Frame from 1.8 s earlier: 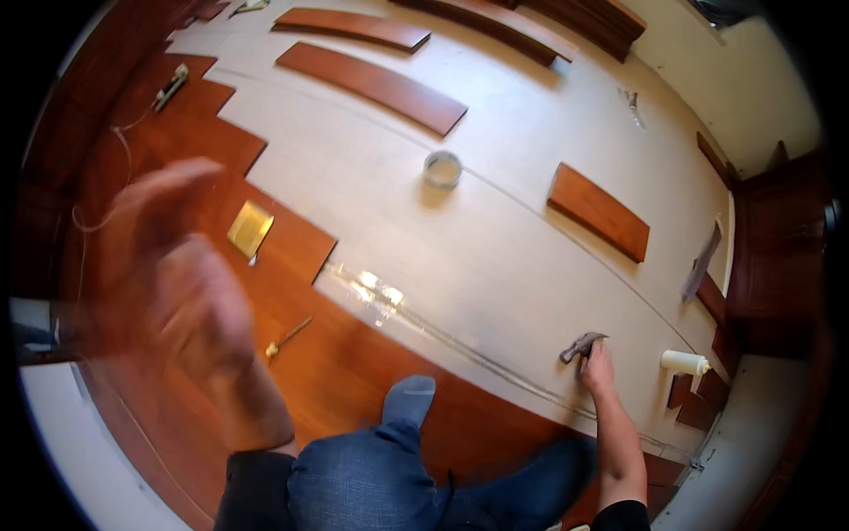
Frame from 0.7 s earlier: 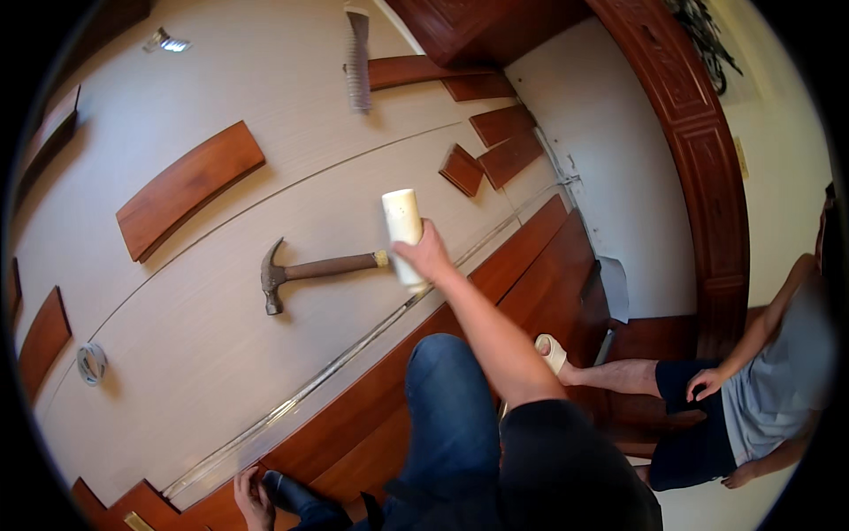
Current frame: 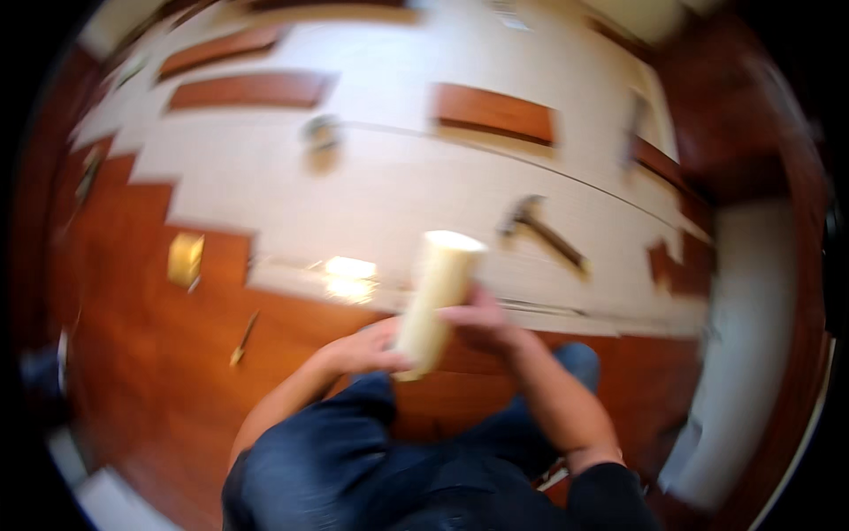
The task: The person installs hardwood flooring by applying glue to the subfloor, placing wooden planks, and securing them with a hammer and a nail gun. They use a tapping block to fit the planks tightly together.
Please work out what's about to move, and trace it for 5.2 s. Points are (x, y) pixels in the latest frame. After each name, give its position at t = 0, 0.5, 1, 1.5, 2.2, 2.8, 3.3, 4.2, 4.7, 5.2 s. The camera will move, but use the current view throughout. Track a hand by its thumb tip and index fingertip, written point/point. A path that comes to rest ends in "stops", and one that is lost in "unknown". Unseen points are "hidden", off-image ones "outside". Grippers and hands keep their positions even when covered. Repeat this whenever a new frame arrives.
white glue squeeze bottle: (435, 303) (429, 250) (391, 241) (350, 238) (310, 274) (330, 280) (323, 278) (311, 275) (321, 278) (324, 253)
left hand: (410, 366)/(428, 336) (295, 337)/(289, 325) (250, 349)/(248, 346) (238, 237)/(240, 233) (234, 235)/(237, 230) stops
right hand: (439, 317)/(419, 280) (466, 265)/(478, 210) (385, 268)/(376, 223) (297, 220)/(304, 207) (261, 259)/(266, 244) (276, 262)/(280, 251) (329, 103)/(348, 73) (261, 258)/(264, 246) (269, 257)/(272, 244) unknown

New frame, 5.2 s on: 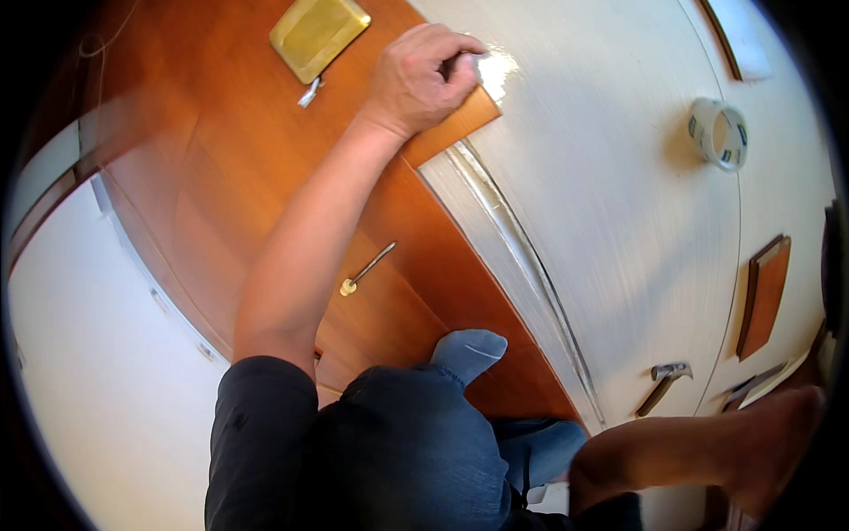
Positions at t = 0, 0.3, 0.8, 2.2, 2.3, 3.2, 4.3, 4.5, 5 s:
white glue squeeze bottle: (567, 212) (586, 219) (514, 180) (623, 259) (626, 242) (510, 179) (591, 360) (592, 371) (605, 374)
left hand: (464, 56)/(474, 49) (463, 48)/(474, 42) (466, 60)/(476, 54) (461, 44)/(469, 38) (469, 54)/(476, 49) (469, 52)/(478, 47) (422, 28)/(431, 18) (402, 26)/(411, 15) (400, 114)/(407, 100)

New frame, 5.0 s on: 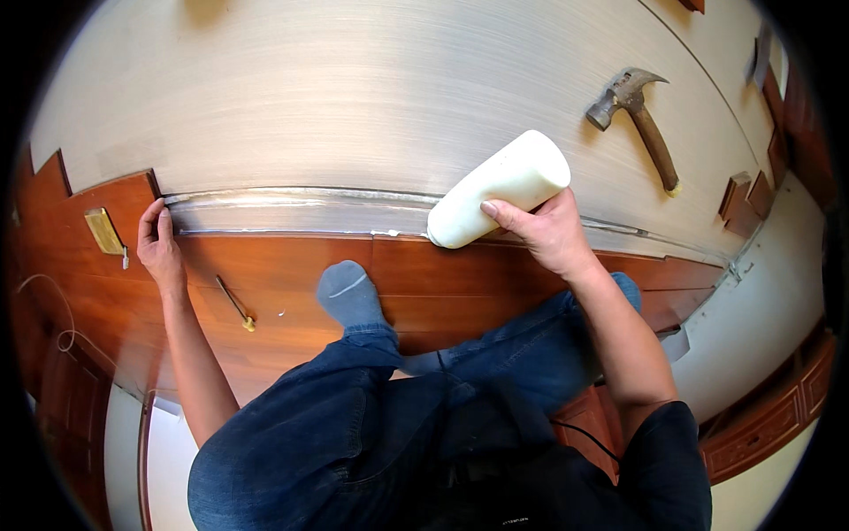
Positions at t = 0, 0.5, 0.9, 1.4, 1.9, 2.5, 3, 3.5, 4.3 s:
white glue squeeze bottle: (499, 190) (406, 179) (230, 186) (140, 191) (135, 199) (144, 196) (179, 204) (312, 191) (507, 194)
left hand: (161, 212)/(159, 201) (135, 231)/(132, 223) (146, 224)/(146, 217) (145, 225)/(144, 218) (145, 221)/(144, 215) (145, 220)/(144, 213) (144, 220)/(143, 214) (142, 221)/(141, 215) (139, 224)/(135, 218)
right hand: (483, 209)/(491, 179) (432, 229)/(438, 173) (280, 202)/(302, 160) (154, 194)/(174, 162) (147, 209)/(162, 177) (150, 211)/(167, 166) (211, 210)/(231, 160) (340, 206)/(370, 163) (487, 213)/(495, 183)

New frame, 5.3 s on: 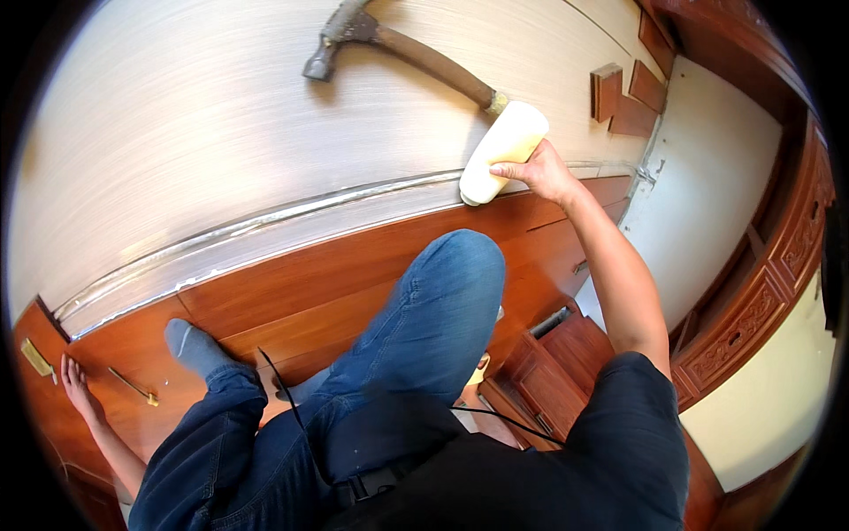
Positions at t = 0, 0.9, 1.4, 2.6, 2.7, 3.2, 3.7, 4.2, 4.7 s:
white glue squeeze bottle: (503, 153) (556, 155) (572, 74) (584, 115) stops
left hand: (68, 364)/(63, 352) (86, 392)/(80, 382) (108, 414)/(101, 407) (199, 363)/(163, 366) (201, 364)/(166, 365) (189, 369)/(169, 353) (71, 333)/(55, 302) (64, 333)/(66, 285) (71, 353)/(62, 329)
right hand: (492, 171)/(491, 145) (548, 163)/(552, 143) (577, 107)/(584, 75) (515, 230)/(506, 200) (502, 235)/(497, 203) (469, 251)/(453, 223) (461, 255)/(448, 227) (456, 257)/(443, 230) (458, 264)/(444, 242)

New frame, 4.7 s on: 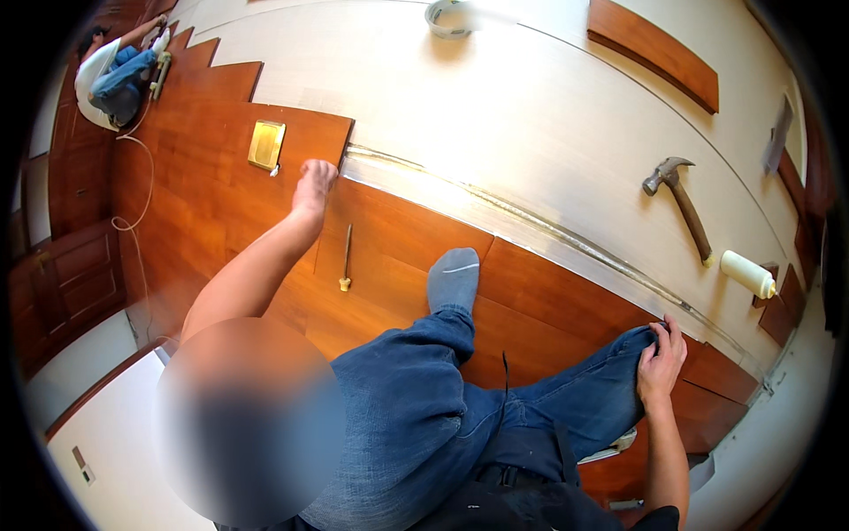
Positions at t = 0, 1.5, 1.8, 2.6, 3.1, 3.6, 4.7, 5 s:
left hand: (308, 186)/(318, 167) (406, 341)/(388, 313) (408, 303)/(381, 272) (393, 225)/(379, 190) (487, 147)/(491, 120) (385, 50)/(389, 47) (356, 12)/(379, 13) outside
right hand: (657, 348)/(657, 327) (665, 326)/(666, 312) (663, 330)/(667, 316) (652, 328)/(658, 313) (653, 320)/(658, 309) (502, 3)/(512, 2) outside (667, 180)/(692, 154)

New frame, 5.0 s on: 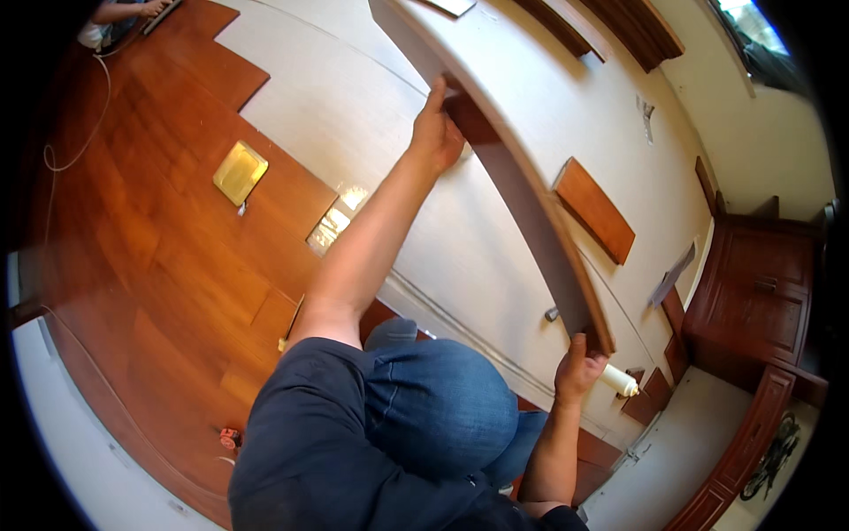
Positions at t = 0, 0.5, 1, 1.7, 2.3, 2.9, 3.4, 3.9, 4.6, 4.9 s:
claw hammer: (553, 315) (553, 315) (553, 315) (553, 315) (573, 335) (550, 301) (508, 272) (496, 280) (486, 273) (489, 273)
long reddish hardwood plank: (511, 179) (449, 296) (431, 297) (433, 308) (427, 306) (430, 308) (429, 300) stops
left hand: (436, 78)/(457, 79) (420, 292)/(431, 301) (406, 305)/(398, 325) (401, 267)/(402, 249) (398, 260)/(403, 239) (396, 269)/(404, 243) (402, 273)/(408, 248) (407, 276)/(411, 247) stops
right hand: (576, 334)/(597, 321) (581, 378)/(573, 377) (564, 368)/(560, 369) (532, 359)/(539, 363) (546, 320)/(572, 316) (555, 312)/(559, 300) (516, 283)/(517, 278) (502, 292)/(506, 284) (493, 281)/(497, 276) (495, 283)/(499, 278)

